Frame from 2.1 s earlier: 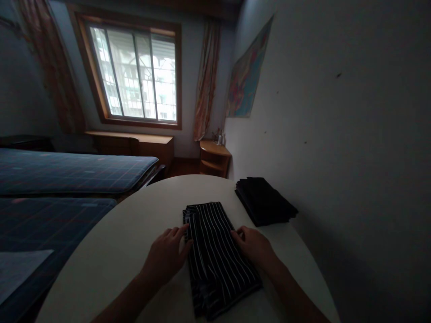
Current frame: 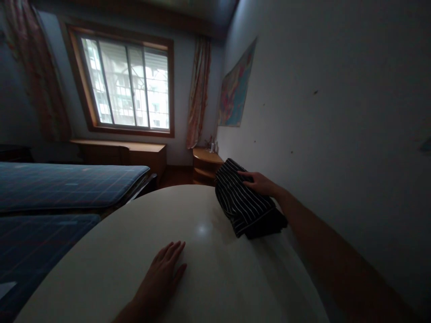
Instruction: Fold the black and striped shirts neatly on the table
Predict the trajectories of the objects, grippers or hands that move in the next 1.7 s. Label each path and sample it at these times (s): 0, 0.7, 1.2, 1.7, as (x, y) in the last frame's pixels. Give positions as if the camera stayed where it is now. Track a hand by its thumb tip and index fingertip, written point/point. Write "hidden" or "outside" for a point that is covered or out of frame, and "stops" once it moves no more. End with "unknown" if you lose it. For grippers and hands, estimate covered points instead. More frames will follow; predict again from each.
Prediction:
black shirt with white stripes: (244, 199) (258, 204) (255, 208) (255, 208)
right hand: (243, 183)/(236, 172) (266, 196)/(261, 188) (243, 195)/(249, 191) (250, 191)/(250, 190)

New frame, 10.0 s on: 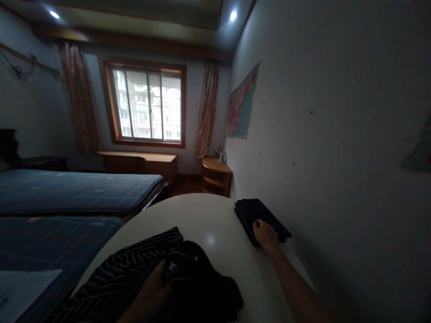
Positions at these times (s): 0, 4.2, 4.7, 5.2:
black shirt with white stripes: (125, 274) hidden (167, 249) hidden
black shirt with white trim: hidden hidden (219, 265) (222, 279)
black shirt: hidden (291, 255) (291, 255) (258, 223)
right hand: (255, 223)/(255, 224) outside/(301, 5) (197, 202)/(195, 211) (249, 230)/(256, 222)

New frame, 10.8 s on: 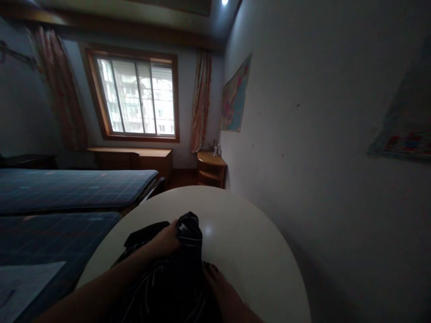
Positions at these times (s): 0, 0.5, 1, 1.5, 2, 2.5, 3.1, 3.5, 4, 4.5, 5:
black shirt with white stripes: hidden (166, 277) (182, 270) (171, 254) (163, 226) (157, 220) stops

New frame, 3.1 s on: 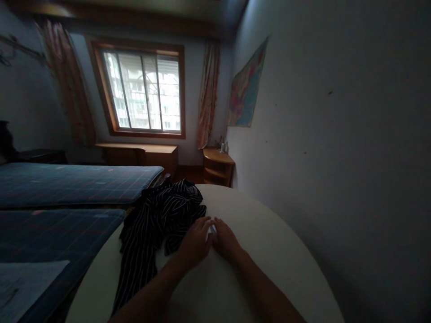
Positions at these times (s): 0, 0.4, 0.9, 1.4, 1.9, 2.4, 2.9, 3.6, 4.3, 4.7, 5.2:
black shirt with white stripes: (162, 220) (162, 220) (162, 220) (162, 220) (160, 224) (160, 221) (163, 222) (174, 233) (186, 258) (208, 245) (212, 247)
left hand: (206, 234)/(212, 224) (213, 252)/(216, 238) (214, 251)/(217, 238) (214, 248)/(216, 235) (176, 209)/(177, 202) (200, 232)/(201, 231) (168, 207)/(164, 201) (208, 263)/(210, 270) (173, 214)/(173, 206) (167, 214)/(171, 206) (174, 222)/(178, 205)
right hand: (212, 236)/(211, 221) (221, 249)/(223, 231) unknown

